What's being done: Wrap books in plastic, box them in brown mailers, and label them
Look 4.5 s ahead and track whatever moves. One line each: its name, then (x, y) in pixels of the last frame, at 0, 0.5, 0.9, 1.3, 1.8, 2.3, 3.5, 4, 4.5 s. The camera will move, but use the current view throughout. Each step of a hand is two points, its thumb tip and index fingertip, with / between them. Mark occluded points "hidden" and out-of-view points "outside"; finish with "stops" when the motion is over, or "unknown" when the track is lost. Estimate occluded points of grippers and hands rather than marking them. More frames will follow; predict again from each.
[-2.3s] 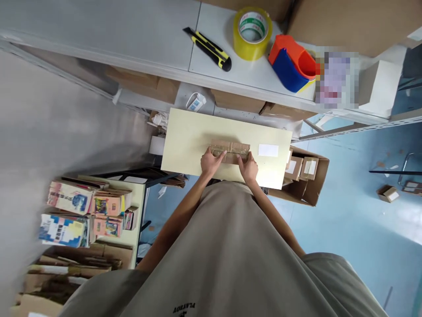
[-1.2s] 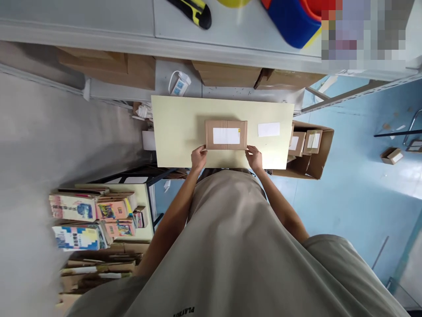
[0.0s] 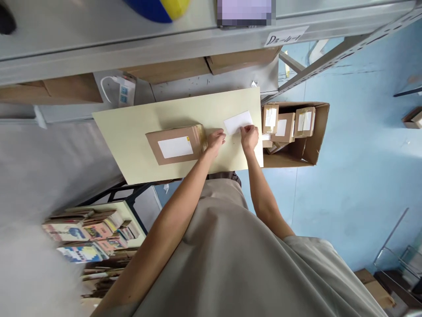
white adhesive label: (238, 122) (237, 123) (236, 123) (236, 124) (232, 127) (234, 126) (258, 121) (253, 122) (262, 123)
right hand: (241, 126)/(244, 128) (240, 125)/(249, 123) (240, 126)/(249, 124) (240, 127)/(248, 126) (242, 128)/(244, 133) (244, 127)/(246, 128) (268, 113)/(266, 115) (264, 115)/(262, 122) (277, 119)/(270, 127)

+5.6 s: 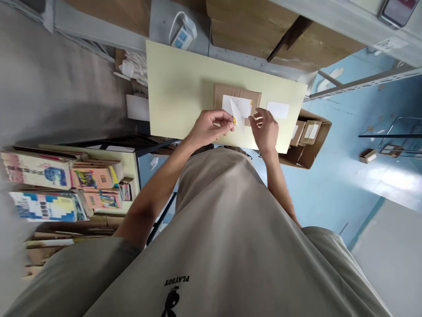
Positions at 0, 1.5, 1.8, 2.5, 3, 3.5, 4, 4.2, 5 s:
white adhesive label: (237, 111) (182, 104) (183, 105) (188, 104) (205, 97) (224, 102) (237, 111) (237, 112) (233, 108)
label backing paper: (236, 112) (104, 83) (62, 49) hidden hidden hidden hidden hidden hidden
left hand: (234, 124)/(229, 125) (82, 72)/(84, 73) (51, 45)/(47, 42) unknown
right hand: (248, 112)/(250, 113) (184, 99)/(197, 114) (185, 99)/(199, 115) (191, 100)/(204, 116) (197, 105)/(204, 115) (220, 109)/(224, 117) (251, 112)/(249, 121) (251, 113)/(250, 122) (247, 111)/(246, 116)

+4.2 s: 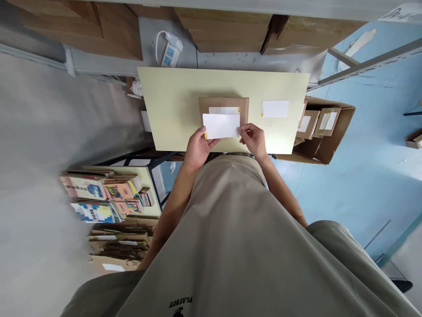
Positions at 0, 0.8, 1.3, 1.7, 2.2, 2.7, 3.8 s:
white adhesive label: (221, 126) (224, 116) stops
left hand: (207, 121)/(214, 126) (212, 112)/(208, 119) (212, 112)/(208, 118) (212, 111)/(208, 118) (212, 111)/(208, 118) (215, 110)/(209, 119) (212, 115)/(210, 118)
right hand: (235, 125)/(238, 132) (239, 117)/(239, 122) (240, 116)/(238, 120) (240, 117)/(239, 119) (240, 116)/(239, 119) (235, 112)/(239, 114) (217, 110)/(220, 114)

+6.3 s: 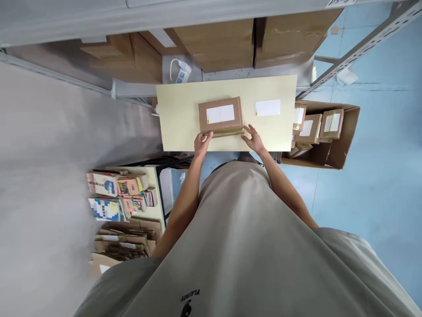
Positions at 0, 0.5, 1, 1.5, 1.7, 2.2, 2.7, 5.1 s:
small taped brown mailer box: (221, 117) (238, 143) (248, 146) (318, 127) (314, 126) (314, 126) (314, 126) hidden
white adhesive label: (220, 114) (249, 119) (277, 124) (305, 130) (310, 127) (310, 127) (310, 127) hidden
left hand: (212, 132)/(209, 134) (221, 151)/(221, 152) (244, 152)/(243, 155) unknown
right hand: (239, 134)/(241, 127) (257, 152)/(258, 148) (278, 160)/(275, 161) (343, 155)/(339, 158) (334, 157)/(332, 157) (295, 140)/(294, 143) (177, 177)/(185, 169) (97, 187)/(104, 183)

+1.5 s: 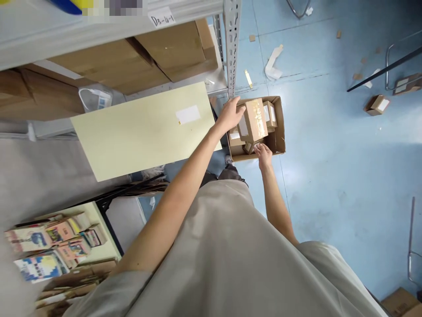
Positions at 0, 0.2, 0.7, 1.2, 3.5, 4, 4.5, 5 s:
cream book with red and blue cover art: (29, 239) (29, 239) (29, 239) (29, 239) (25, 244) outside (12, 265) outside
right hand: (259, 141)/(258, 144) (256, 145)/(256, 145) (209, 140)/(213, 142) (80, 209)/(99, 198) (17, 247)/(29, 239) outside outside/(6, 261) outside

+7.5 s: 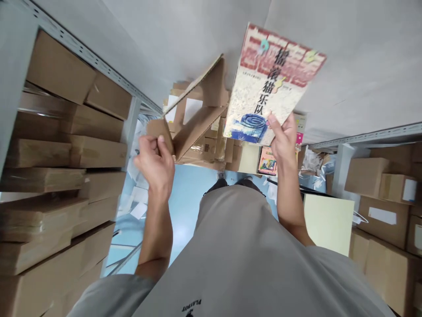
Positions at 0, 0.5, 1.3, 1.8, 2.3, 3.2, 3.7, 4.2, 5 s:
cream book with red and blue cover art: (270, 88) (198, 100) (177, 26) (305, 147) (333, 239) (382, 287) (390, 261) (397, 256) (391, 265)
flattened brown mailer box with white labels: (191, 110) (202, 133) (180, 117) (195, 124) stops
left hand: (162, 139)/(162, 142) (164, 131)/(164, 135) (137, 132)/(136, 140) (231, 157)/(229, 148) (321, 230)/(310, 220) (380, 283)/(359, 267) (370, 262)/(366, 257) (396, 246)/(374, 232) (383, 274)/(373, 261)
right hand: (270, 116)/(269, 102) (224, 106)/(224, 87) (226, 79)/(223, 63) (308, 164)/(305, 159) (336, 255)/(323, 246) (393, 308)/(367, 286) (395, 266)/(378, 259) (417, 277)/(391, 257) (393, 270)/(372, 253)

